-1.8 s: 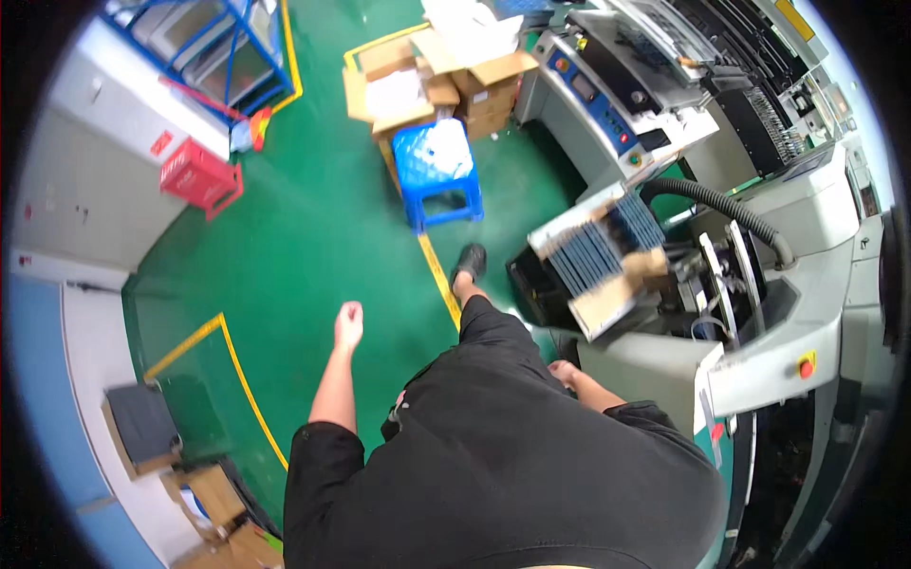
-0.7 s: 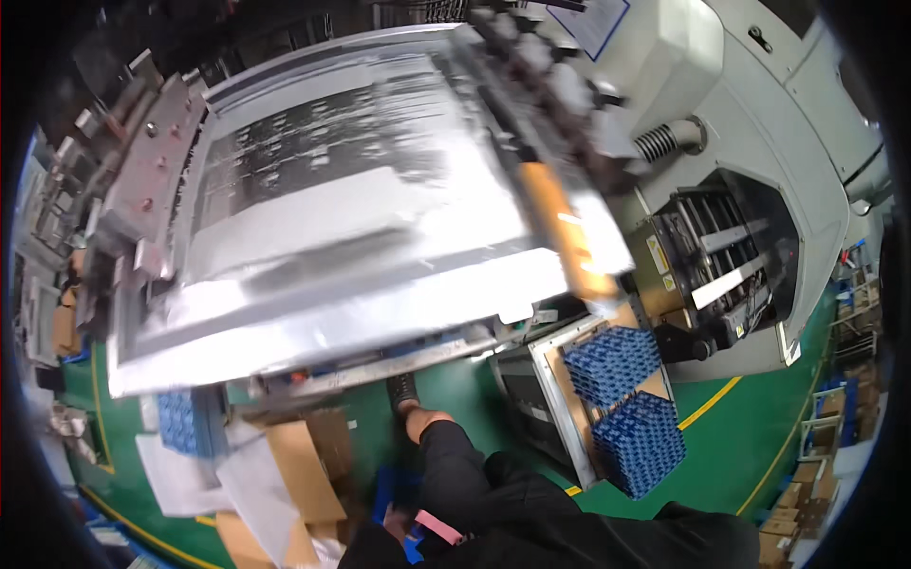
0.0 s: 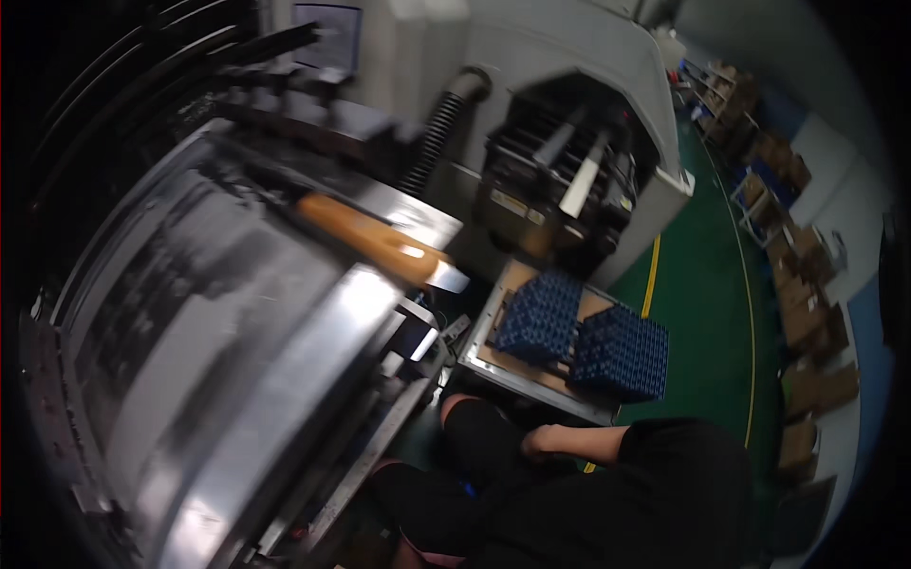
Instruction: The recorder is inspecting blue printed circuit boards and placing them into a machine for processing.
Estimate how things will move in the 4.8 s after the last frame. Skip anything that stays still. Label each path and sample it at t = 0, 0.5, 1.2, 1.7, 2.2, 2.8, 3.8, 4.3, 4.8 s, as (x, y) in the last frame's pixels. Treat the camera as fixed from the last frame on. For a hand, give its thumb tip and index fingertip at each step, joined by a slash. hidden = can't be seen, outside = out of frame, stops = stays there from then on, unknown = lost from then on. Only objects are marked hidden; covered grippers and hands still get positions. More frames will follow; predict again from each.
blue circuit board panel: hidden hidden (600, 353) (633, 366) (578, 413) (557, 388) (588, 193) (586, 176) (580, 184)
left hand: (399, 459)/(394, 449) (404, 533)/(398, 527) (407, 468)/(411, 459) (513, 454)/(521, 440) (518, 489)/(507, 448) (503, 478)/(489, 441) (471, 484)/(475, 467) (466, 475)/(468, 463) (448, 482)/(446, 469)
right hand: (531, 460)/(532, 458) (612, 351)/(618, 352) (596, 337)/(595, 342) (661, 374)/(647, 371) (603, 395)/(579, 397) (592, 390)/(563, 397) (597, 217)/(587, 224) (594, 208)/(576, 207) (323, 362)/(313, 337)

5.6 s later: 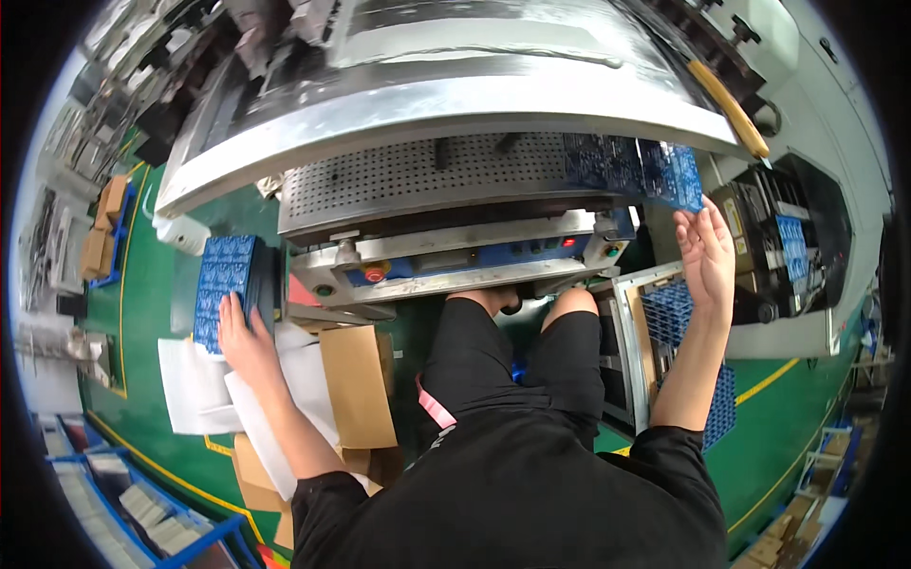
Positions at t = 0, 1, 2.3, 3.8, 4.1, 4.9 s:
blue circuit board panel: (633, 168) (616, 174) (616, 174) (606, 170) (631, 229) (621, 324)
blue circuit board panel: (223, 292) (532, 261) hidden hidden hidden hidden
left hand: (250, 312)/(231, 294) (448, 289)/(450, 271) (414, 114)/(408, 99) (593, 276)/(613, 265) (607, 292)/(618, 271) (618, 345)/(617, 313)
right hand: (704, 211)/(693, 194) (599, 316)/(582, 277) (581, 98)/(586, 68) (681, 212)/(663, 211) (701, 280)/(684, 275) (690, 350)/(665, 346)

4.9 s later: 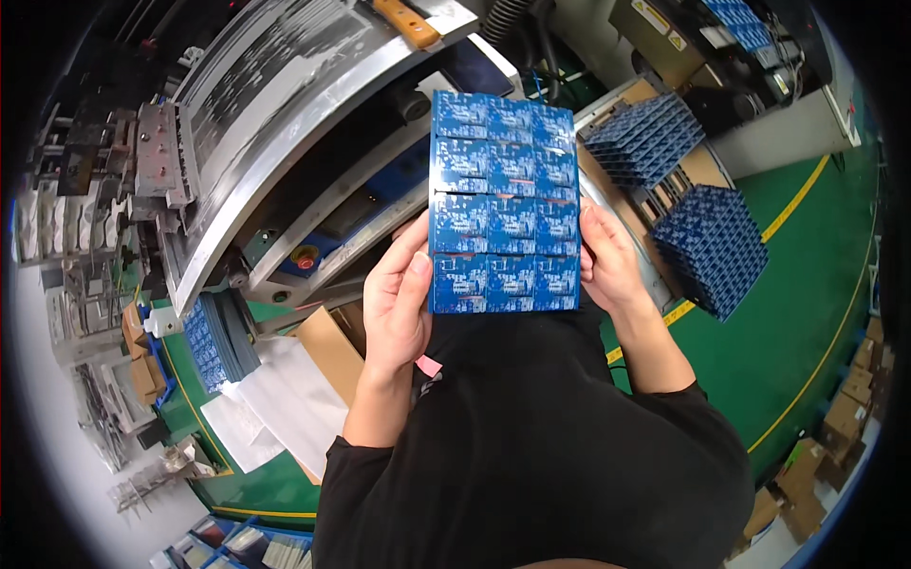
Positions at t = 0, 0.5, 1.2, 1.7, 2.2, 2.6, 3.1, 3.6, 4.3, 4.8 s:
blue circuit board panel: (504, 202) (525, 209) (647, 205) (665, 176) (665, 167) (660, 160) (653, 158) hidden hidden hidden
black smartphone: (477, 67) (477, 67) (477, 67) (477, 67) (477, 67) (477, 67) (477, 67) (477, 67) (469, 86) (465, 109)
left hand: (424, 255)/(439, 210) (446, 261)/(459, 216) (487, 255)/(496, 234) (469, 254)/(477, 243) (451, 260)/(457, 252) (448, 258)/(454, 250) unknown
right hand: (587, 202)/(552, 210) (617, 222)/(573, 218) (690, 239)/(675, 239) (684, 177)/(673, 194) (683, 174)/(672, 190) (679, 163)/(670, 181) (668, 160)/(661, 176) (498, 120)/(521, 93) (460, 93)/(502, 68) (475, 105)/(483, 104)

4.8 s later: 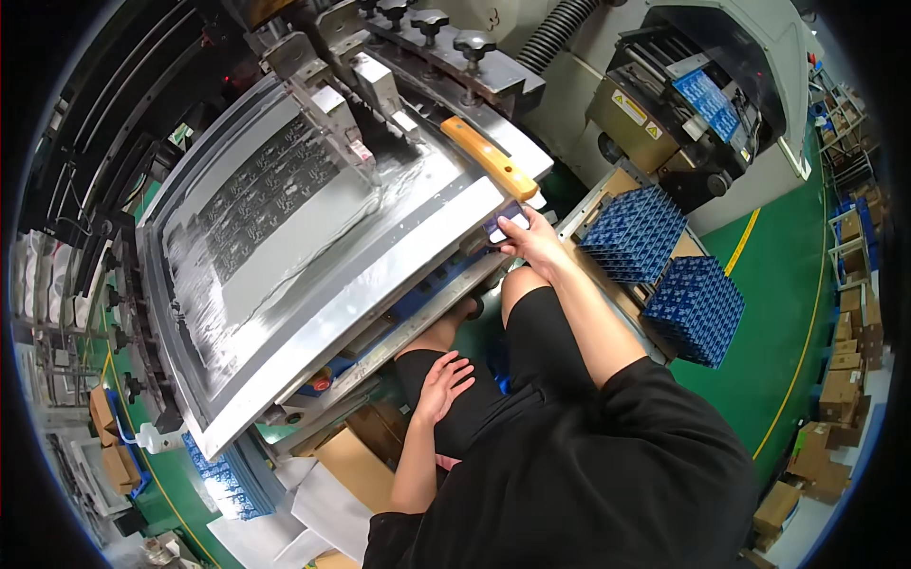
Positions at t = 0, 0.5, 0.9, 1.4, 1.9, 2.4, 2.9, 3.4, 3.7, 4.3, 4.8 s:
blue circuit board panel: hidden hidden hidden hidden hidden hidden (293, 218) (293, 218) (293, 218) (282, 216) (462, 191)
blue circuit board panel: (221, 481) (221, 481) (221, 481) (221, 481) (232, 465) (221, 520) (475, 405) (480, 376) (467, 375) (457, 388) (478, 369)
left hand: (452, 365)/(457, 353) (445, 357)/(451, 346) (444, 364)/(446, 353) (328, 448)/(319, 436) (255, 474)/(235, 471) outside/(228, 556) (473, 458)/(466, 442) (447, 422)/(450, 403) (458, 428)/(454, 409) (455, 438)/(447, 421) (463, 411)/(461, 393)
right hand: (501, 218)/(503, 215) (517, 214)/(510, 216) (531, 216)/(513, 214) (527, 224)/(509, 219) (543, 332)/(535, 334) (492, 345)/(484, 346) (489, 373)/(471, 380) (550, 216)/(523, 192) (396, 164)/(387, 145) (328, 143)/(323, 137) (564, 157)/(540, 151)

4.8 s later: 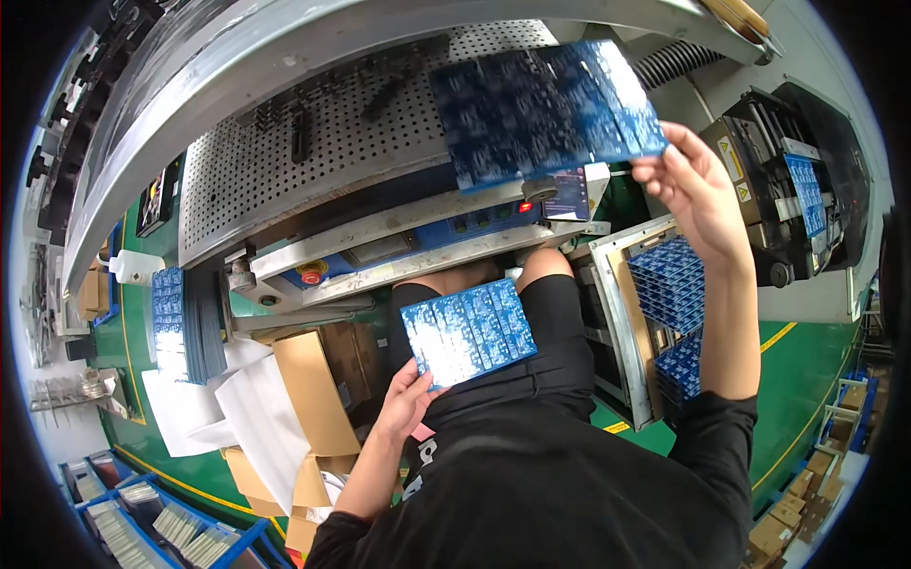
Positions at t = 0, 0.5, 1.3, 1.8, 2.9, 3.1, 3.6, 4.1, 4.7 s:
blue circuit board panel: (548, 111) (504, 127) (504, 127) (504, 127) (504, 127) (504, 127) (504, 127) (504, 127) (574, 123)
blue circuit board panel: (468, 333) (380, 270) hidden hidden (336, 76) (335, 75) (335, 83) (351, 75) (351, 75)
left hand: (431, 370)/(438, 350) (286, 380)/(289, 320) (286, 102)/(257, 90) (275, 103)/(253, 91) (273, 111)/(247, 124) (278, 109)/(250, 125) (281, 104)/(247, 131) (337, 344)/(336, 345) (546, 240)/(571, 219)
right hand: (669, 145)/(644, 129) (697, 118)/(667, 89) (403, 48)/(418, 34) (402, 35)/(411, 24) (389, 40)/(399, 29) (408, 35)/(407, 35) (374, 74)/(432, 66) (709, 150)/(688, 129) (660, 158)/(641, 154)

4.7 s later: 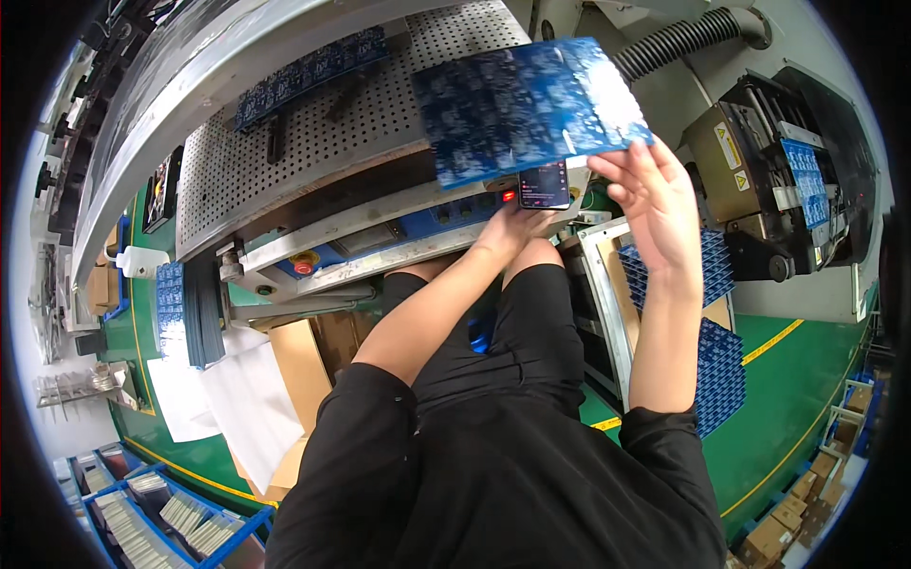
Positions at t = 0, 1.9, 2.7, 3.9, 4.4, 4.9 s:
blue circuit board panel: (530, 110) (489, 320) (518, 328) (705, 345) (704, 330) (701, 314)
left hand: (536, 229)/(561, 208) (414, 384)/(438, 345) (440, 374)/(465, 347) (473, 293)/(480, 286) stops
right hand: (633, 142)/(614, 138) (564, 303)/(532, 303) (582, 346)/(548, 341) (725, 351)/(713, 364) (714, 326)/(697, 337) (707, 306)/(691, 319)

